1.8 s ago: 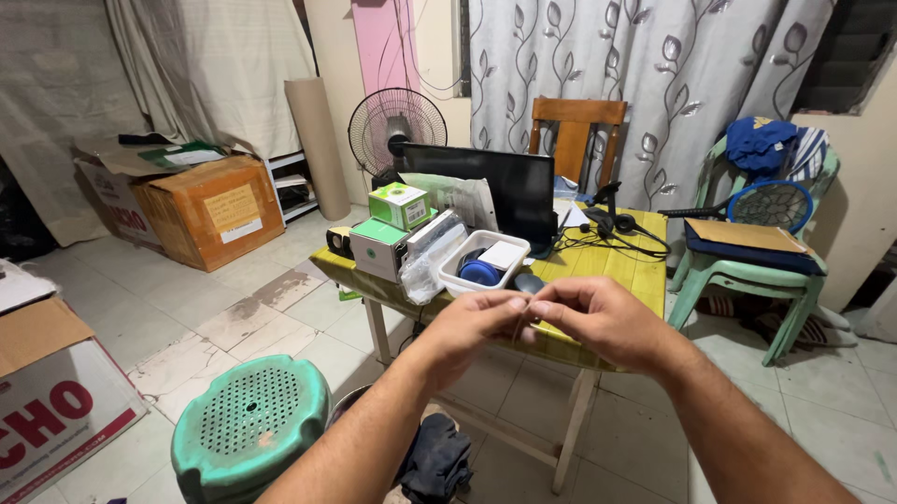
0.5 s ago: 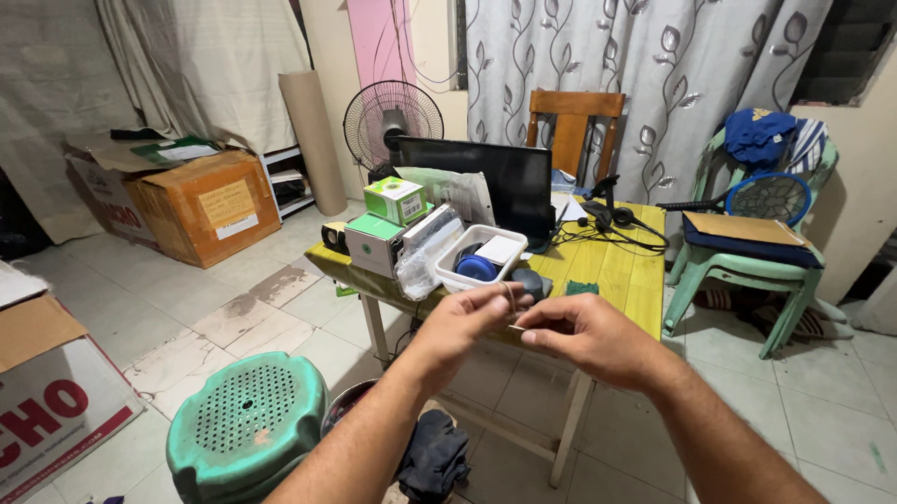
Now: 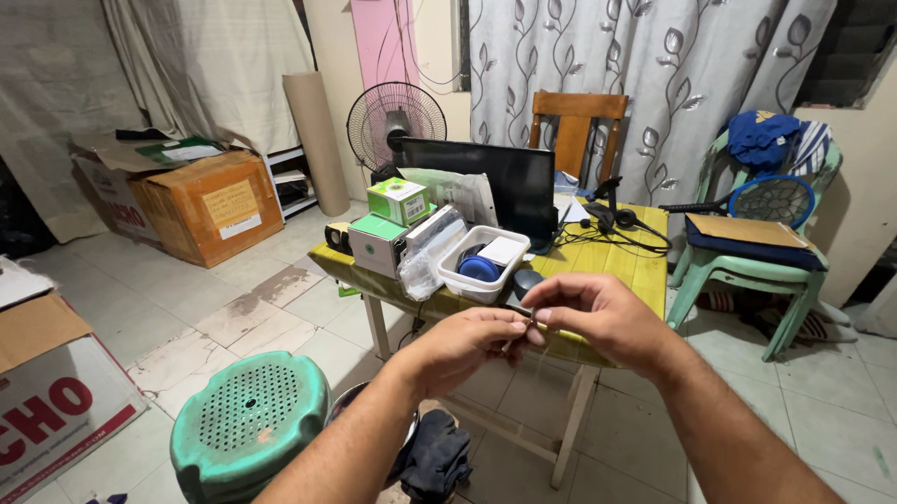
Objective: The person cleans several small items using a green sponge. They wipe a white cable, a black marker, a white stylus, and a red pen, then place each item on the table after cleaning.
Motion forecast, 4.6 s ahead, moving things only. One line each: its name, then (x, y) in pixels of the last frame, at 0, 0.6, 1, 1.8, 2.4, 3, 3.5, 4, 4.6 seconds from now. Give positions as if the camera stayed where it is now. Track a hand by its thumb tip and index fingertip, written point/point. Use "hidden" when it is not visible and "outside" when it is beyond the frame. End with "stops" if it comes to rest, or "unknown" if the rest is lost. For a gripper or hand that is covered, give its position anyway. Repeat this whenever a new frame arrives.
white earphone cable: (531, 321) (480, 290) (491, 304) (525, 323) (489, 287) (500, 322) (519, 321) (522, 318) (502, 303)
left hand: (520, 325)/(534, 337) (466, 264)/(488, 260) (493, 297)/(507, 283) (519, 325)/(540, 330) (484, 285)/(506, 262) (493, 328)/(514, 300) (507, 328)/(525, 337) (512, 313)/(527, 330) (482, 287)/(500, 302)
right hand: (541, 317)/(526, 307) (549, 344)/(545, 342) (530, 356)/(522, 351) (541, 310)/(534, 308) (554, 386)/(548, 381) (540, 324)/(527, 316) (534, 305)/(523, 311) (534, 306)/(526, 317) (559, 358)/(556, 359)

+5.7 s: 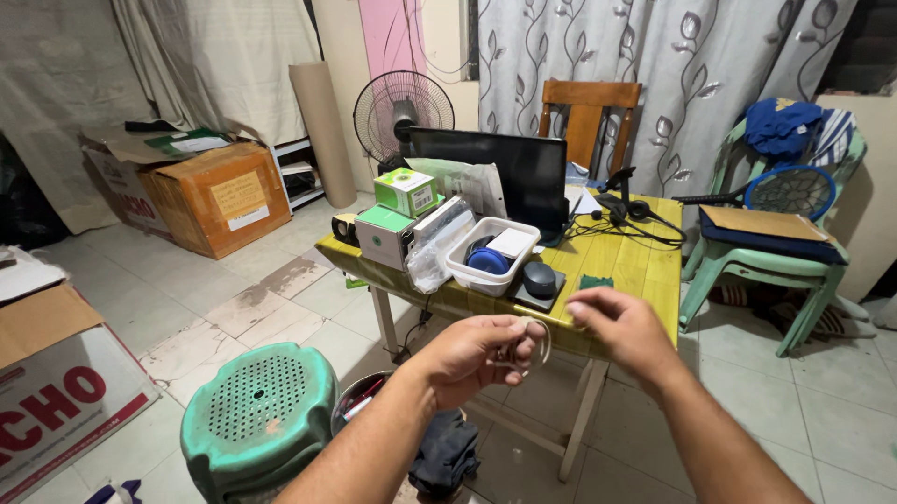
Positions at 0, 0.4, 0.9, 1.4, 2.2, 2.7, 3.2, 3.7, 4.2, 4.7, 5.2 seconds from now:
white earphone cable: (530, 342) (517, 312) (516, 320) (519, 339) (521, 340) (520, 334) (523, 336) (523, 355) (519, 346) (525, 349) (518, 343)
green and yellow sponge: (594, 288) (585, 290) (590, 275) (551, 305) (559, 312) (562, 309) (570, 310) (564, 329) (572, 323) (586, 335) (583, 337)
left hand: (519, 322)/(538, 333) (523, 314)/(537, 305) (519, 325)/(536, 311) (525, 344)/(546, 337) (524, 339)/(546, 323) (523, 326)/(544, 316) (525, 341)/(545, 324) (522, 355)/(544, 337) (525, 347)/(534, 345) (513, 325)/(522, 348) (496, 324)/(493, 348)
right hand: (575, 310)/(568, 305) (569, 302)/(599, 271) (593, 287)/(598, 261) (572, 347)/(532, 307) (572, 346)/(542, 303) (562, 334)/(542, 293) (560, 337)/(548, 294) (563, 356)/(536, 318) (559, 347)/(550, 306) (571, 345)/(568, 305) (568, 349)/(568, 309)

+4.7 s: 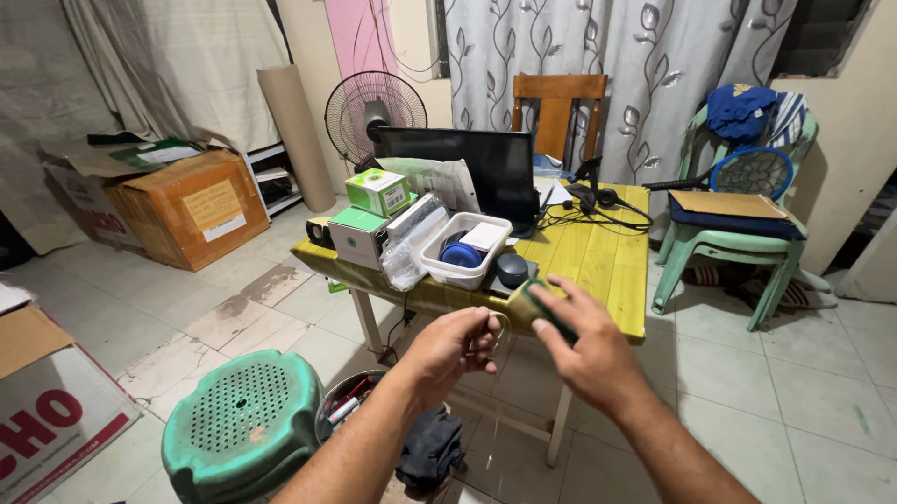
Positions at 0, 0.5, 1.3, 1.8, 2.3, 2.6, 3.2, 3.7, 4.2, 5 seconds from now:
white earphone cable: (495, 332) (487, 326) (488, 325) (484, 307) (475, 306) (474, 304) (474, 296) (484, 309) (478, 305) (496, 311)
green and yellow sponge: (540, 309) (532, 310) (518, 327) (551, 308) (526, 317) (519, 320) (501, 319) (531, 321) (511, 328) (536, 306)
left hand: (482, 309)/(492, 331) (465, 309)/(463, 332) (473, 301)/(478, 325) (472, 302)/(485, 307) (462, 299)/(479, 301) (465, 297)/(479, 297) (468, 293)/(484, 295) (465, 298)/(482, 310) (470, 294)/(486, 305) (477, 289)/(478, 314)
right hand: (537, 325)/(534, 287) (534, 328)/(532, 290) (529, 339)/(515, 303) (547, 322)/(554, 286) (527, 351)/(524, 310) (519, 360)/(513, 319) (508, 363)/(495, 316) (533, 355)/(528, 317) (519, 373)/(504, 326) (536, 321)/(537, 281)

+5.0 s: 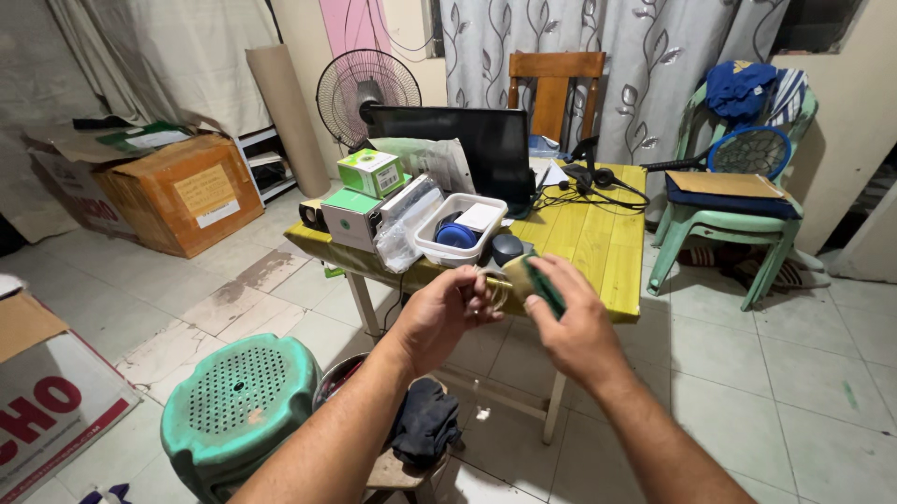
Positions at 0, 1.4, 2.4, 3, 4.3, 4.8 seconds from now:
white earphone cable: (492, 290) (461, 298) (460, 291) (470, 313) (429, 324) (430, 333)
green and yellow sponge: (533, 284) (511, 289) (493, 303) (518, 302) (447, 288) (435, 308)
left hand: (472, 268)/(473, 293) (444, 273)/(440, 296) (453, 277)/(475, 283) (454, 287)/(456, 306) (414, 301)/(432, 313) (434, 333)/(448, 319)
right hand: (533, 299)/(534, 259) (524, 314)/(511, 277) (505, 339)/(492, 297) (519, 317)/(518, 281) (460, 317)/(450, 283) (459, 336)/(432, 302)

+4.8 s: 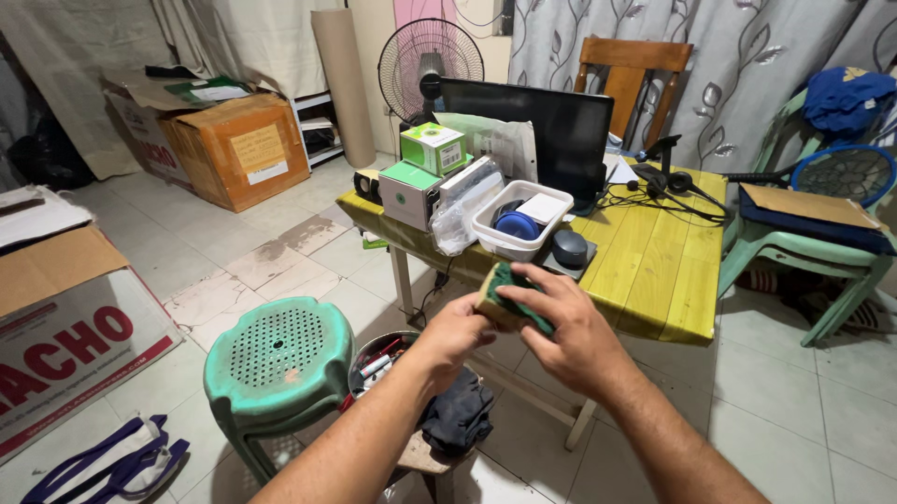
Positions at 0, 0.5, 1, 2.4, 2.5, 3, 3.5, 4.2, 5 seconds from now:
white earphone cable: (489, 320) (488, 329) (487, 312) (511, 318) (517, 322) (522, 332) (526, 326) (478, 303) (507, 346)
green and yellow sponge: (510, 297) (513, 294) (544, 299) (659, 287) stops
left hand: (494, 321)/(510, 309) (494, 327)/(509, 322) (468, 290)/(470, 303) (492, 288)/(497, 311) (501, 294)/(508, 315) (506, 305)/(519, 329) (510, 293)/(510, 318) (462, 284)/(478, 288) (501, 329)/(518, 334)
right hand: (527, 330)/(504, 290) (526, 328)/(504, 291) (546, 310)/(549, 266) (539, 311)/(523, 284) (527, 321)/(507, 290) (532, 331)/(525, 330) (544, 336)/(527, 335) (546, 388)/(544, 385) (524, 349)/(514, 355)

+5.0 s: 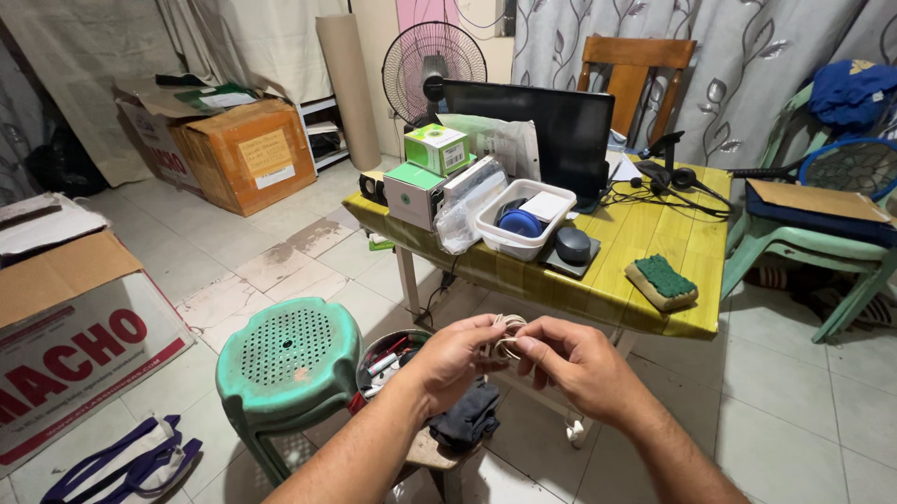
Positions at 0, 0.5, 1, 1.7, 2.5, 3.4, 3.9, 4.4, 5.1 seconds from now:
white earphone cable: (506, 340) (517, 347) (526, 354) (534, 349) (499, 330) (524, 364) (532, 375) (529, 382) (539, 383)
left hand: (500, 324)/(517, 329) (516, 343)/(527, 342) (529, 352)/(535, 362) (515, 323)/(527, 344) (480, 306)/(500, 315) (521, 363)/(528, 372) (528, 356)/(536, 369) (524, 354)/(529, 373) (538, 361)/(541, 377)
right hand: (523, 342)/(514, 349) (534, 336)/(526, 334) (540, 363)/(528, 356) (540, 353)/(532, 352) (550, 410)/(550, 405) (539, 361)/(531, 348) (544, 372)/(532, 365) (545, 384)/(532, 367) (553, 370)/(544, 366)

